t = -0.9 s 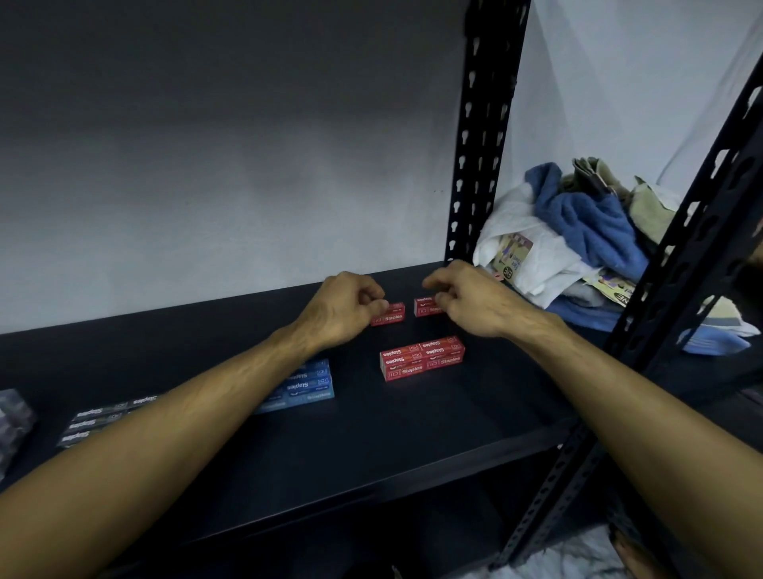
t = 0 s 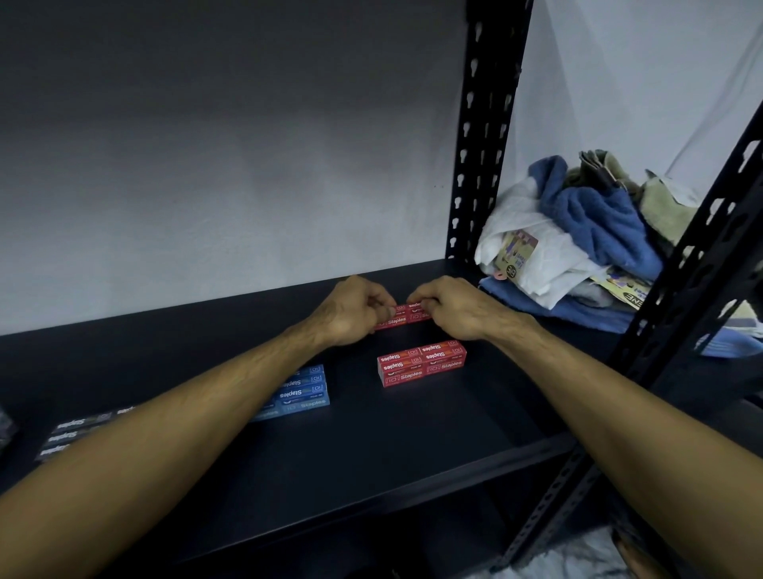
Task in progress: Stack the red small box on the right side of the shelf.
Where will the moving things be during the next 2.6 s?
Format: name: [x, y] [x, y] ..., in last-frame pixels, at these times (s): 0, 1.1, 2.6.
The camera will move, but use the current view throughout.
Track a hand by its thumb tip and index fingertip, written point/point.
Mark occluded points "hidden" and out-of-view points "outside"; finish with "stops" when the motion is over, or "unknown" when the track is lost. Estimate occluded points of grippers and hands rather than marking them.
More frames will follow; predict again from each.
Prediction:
small red staples box: [391, 316] [400, 347] [399, 349]
small red staples box: [418, 312] [429, 343] [433, 343]
left hand: [393, 309]/[397, 309] [396, 339]/[406, 342] [413, 377]/[413, 337]
right hand: [423, 299]/[406, 304] [425, 334]/[408, 346] [432, 375]/[415, 344]

